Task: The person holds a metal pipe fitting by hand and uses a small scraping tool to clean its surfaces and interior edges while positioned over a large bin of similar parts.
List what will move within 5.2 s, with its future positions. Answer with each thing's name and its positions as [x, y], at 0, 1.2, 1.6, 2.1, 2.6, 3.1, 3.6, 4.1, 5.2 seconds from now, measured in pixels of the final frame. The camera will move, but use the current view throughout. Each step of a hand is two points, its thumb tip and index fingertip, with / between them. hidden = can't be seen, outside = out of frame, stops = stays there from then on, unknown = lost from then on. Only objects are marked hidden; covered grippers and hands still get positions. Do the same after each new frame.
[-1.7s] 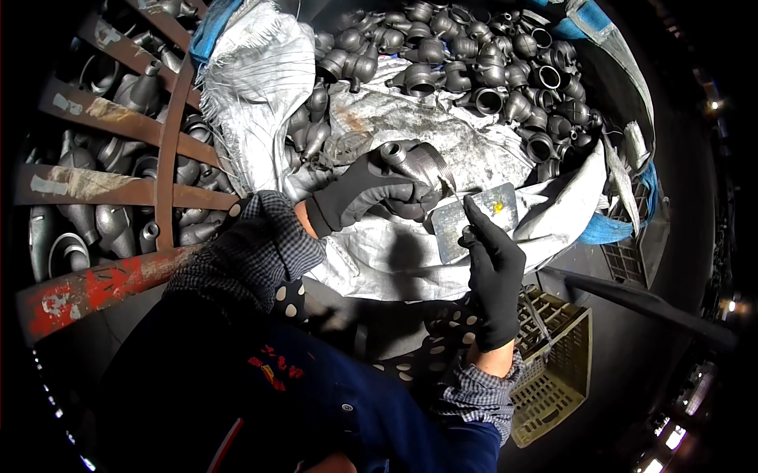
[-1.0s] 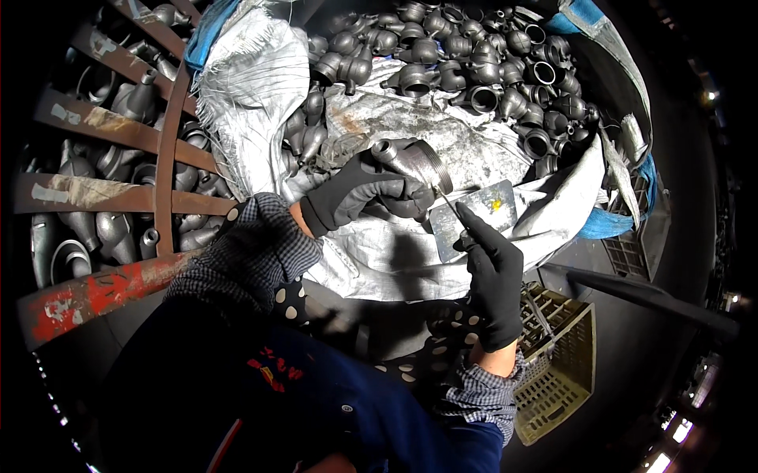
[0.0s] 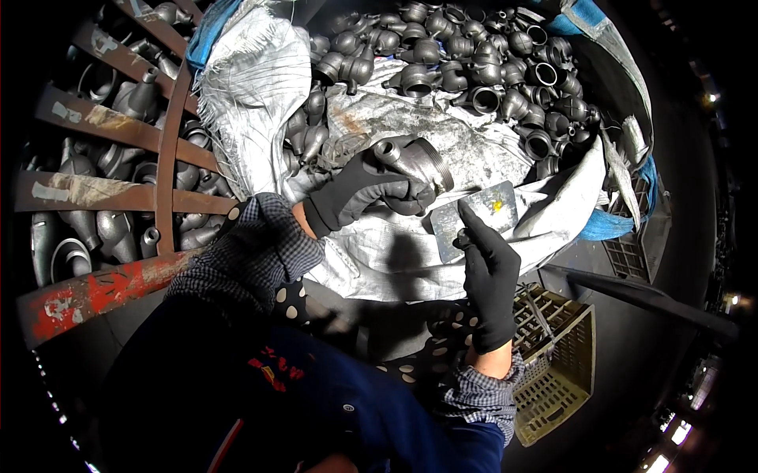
grey cast metal pipe fitting: [415, 171] [412, 174] [423, 192] [421, 184] [424, 189] [424, 191] [423, 185] [423, 188] [415, 183]
thin metal scraping blade: [455, 203] [446, 206] [492, 196] [474, 187] [471, 192] [481, 197] [479, 185] [481, 188] [509, 208]
left hand: [404, 188]/[414, 154] [401, 181]/[408, 182] [412, 196]/[424, 194] [419, 215]/[429, 150] [421, 209]/[431, 151] [408, 190]/[420, 189] [422, 215]/[425, 148] [421, 210]/[426, 153] [403, 161]/[424, 168]
right hand: [468, 244]/[465, 204] [460, 242]/[455, 211] [456, 213]/[464, 187] [441, 203]/[436, 196] [445, 211]/[440, 208] [448, 213]/[448, 193] [445, 200]/[440, 195] [448, 203]/[443, 192] [478, 200]/[472, 177]

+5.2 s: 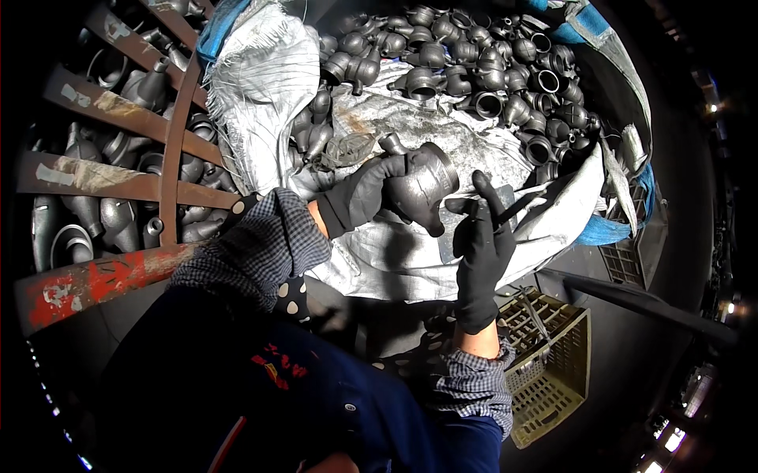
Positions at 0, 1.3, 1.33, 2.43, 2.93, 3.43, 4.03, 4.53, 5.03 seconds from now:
grey cast metal pipe fitting: [420, 183] [429, 163] [429, 163] [438, 173] [433, 169] [407, 167] [176, 316] hidden hidden
thin metal scraping blade: [512, 209] [483, 197] [484, 198] [503, 205] hidden hidden hidden hidden hidden
left hand: [410, 161]/[430, 168] [383, 115]/[404, 106] [385, 116]/[406, 108] [403, 132]/[414, 138] [402, 126]/[433, 135] [362, 135]/[409, 145] [116, 348]/[92, 205] unknown
right hand: [482, 201]/[477, 178] [461, 209]/[445, 205] [458, 211]/[447, 205] [473, 218]/[469, 211] [462, 209]/[423, 207] [483, 198]/[441, 200] [473, 204]/[451, 202] [460, 199]/[443, 192] [471, 224]/[458, 204]

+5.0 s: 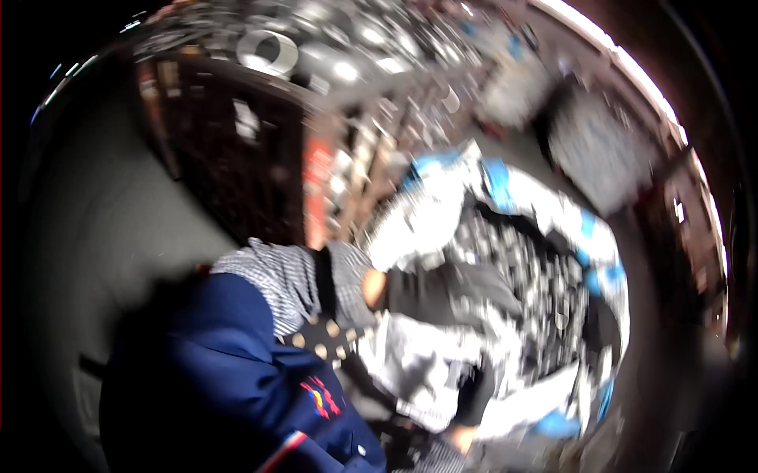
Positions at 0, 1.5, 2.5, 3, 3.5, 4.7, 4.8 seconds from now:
thin metal scraping blade: hidden [513, 378] [546, 391] [565, 358] hidden [542, 401] [546, 400]
rectangular metal plate with yellow spot: hidden [511, 350] [537, 367] [556, 330] [536, 358] [537, 373] [538, 373]
left hand: [484, 328]/[509, 308] [476, 346]/[481, 347] [347, 427]/[338, 424] [421, 399]/[415, 397] [341, 234]/[347, 241] [443, 257]/[444, 262] [447, 264]/[449, 269]
right hand: [483, 364]/[479, 352] [500, 377]/[492, 375] [522, 392]/[527, 386] [545, 360]/[548, 352] [525, 383]/[525, 376] [532, 397]/[527, 395] [535, 398]/[531, 397]

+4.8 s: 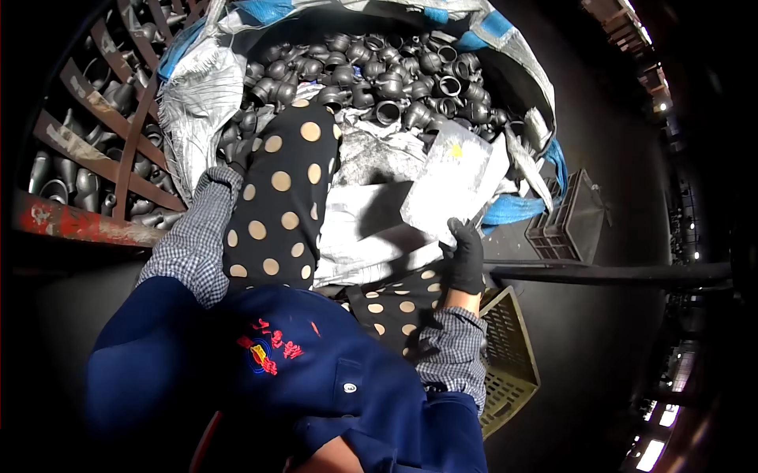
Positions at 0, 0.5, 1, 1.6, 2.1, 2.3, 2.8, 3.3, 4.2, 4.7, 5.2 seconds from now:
thin metal scraping blade: [478, 218] [582, 239] [614, 201] [520, 118] [457, 73] [521, 119] [469, 189] hidden hidden hidden hidden
rectangular metal plate with yellow spot: [448, 182] [540, 186] [565, 138] [470, 86] [389, 55] [462, 86] [445, 161] [497, 201] stops
grey cast metal pipe fitting: hidden hidden hidden hidden hidden hidden [455, 186] [455, 186] [455, 186] [454, 188] [397, 156]
left hand: [248, 118]/[260, 118] [241, 129]/[255, 127] [231, 195]/[246, 197] [180, 252]/[191, 253] [149, 258]/[160, 252] [150, 188]/[163, 184] [325, 63]/[325, 70] [389, 124]/[382, 132] [436, 188]/[434, 193] [449, 200]/[442, 204] [381, 166]/[373, 174]
right hand: [460, 220]/[456, 220] [543, 251]/[543, 236] [559, 221]/[571, 196] [464, 164]/[480, 128] [430, 93]/[417, 101] [483, 141]/[476, 135] [452, 195]/[442, 195] [495, 230]/[491, 236] [522, 247]/[520, 245] [461, 195]/[454, 189] [451, 197]/[444, 194]

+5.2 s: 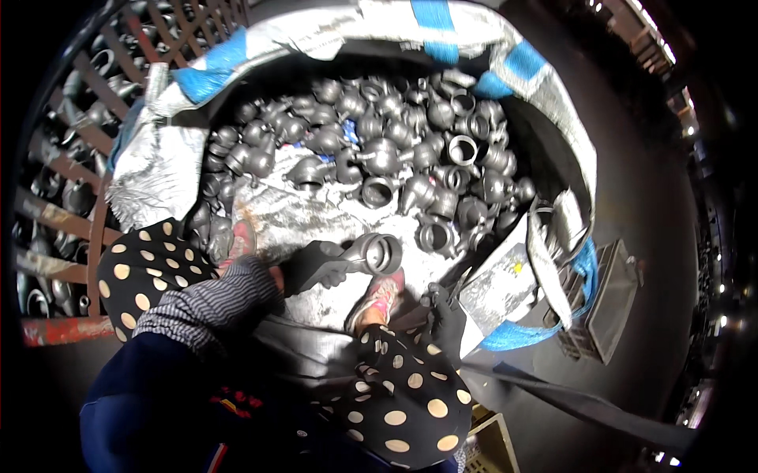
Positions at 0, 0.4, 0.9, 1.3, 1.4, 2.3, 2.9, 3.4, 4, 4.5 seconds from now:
thin metal scraping blade: hidden [453, 250] [305, 284] [340, 280] [332, 280] [346, 285] [349, 275] [343, 279] [352, 282] [369, 279]
grey cast metal pipe fitting: [374, 253] [330, 230] [295, 268] [300, 284] [294, 285] [289, 269] [291, 270] [285, 277] [291, 279] [297, 282]
left hand: [355, 265]/[347, 273] [291, 270]/[303, 270] [282, 307]/[277, 274] [273, 245]/[295, 250] [271, 245]/[291, 248] [250, 247]/[263, 228] [261, 248]/[266, 240] [251, 259]/[257, 246] [254, 267]/[260, 250] [255, 275]/[262, 259]
right hand: [439, 295]/[432, 289] [415, 294]/[415, 273] [288, 290]/[294, 282] [327, 290]/[319, 283] [316, 293]/[311, 284] [330, 295]/[325, 281] [335, 286]/[333, 282] [327, 301]/[326, 283] [338, 291]/[332, 292] [351, 280]/[341, 276]

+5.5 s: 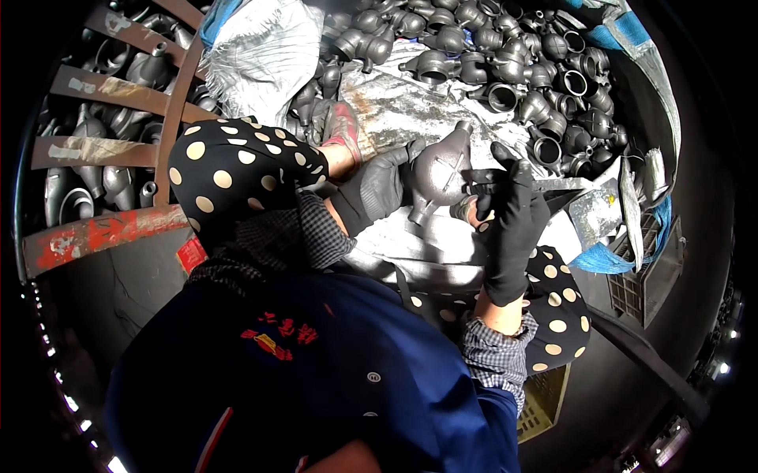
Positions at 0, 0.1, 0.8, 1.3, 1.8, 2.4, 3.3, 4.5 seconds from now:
thin metal scraping blade: [554, 187] [544, 193] [552, 184] hidden hidden hidden hidden [500, 201]
grey cast metal pipe fitting: [439, 171] [442, 170] [439, 157] [427, 163] [410, 166] [412, 177] [416, 178] [433, 143]
left hand: [439, 144]/[466, 151] [429, 139]/[456, 141] [396, 129]/[428, 134] [398, 127]/[428, 134] [393, 130]/[421, 145] [359, 117]/[387, 127] [365, 113]/[394, 123] [398, 120]/[424, 120]
right hand: [527, 166]/[498, 154] [498, 170]/[487, 157] [500, 181]/[490, 165] [480, 179]/[476, 159] [610, 234]/[617, 217] [608, 230]/[609, 228] [604, 233]/[602, 231] [502, 237]/[502, 206]

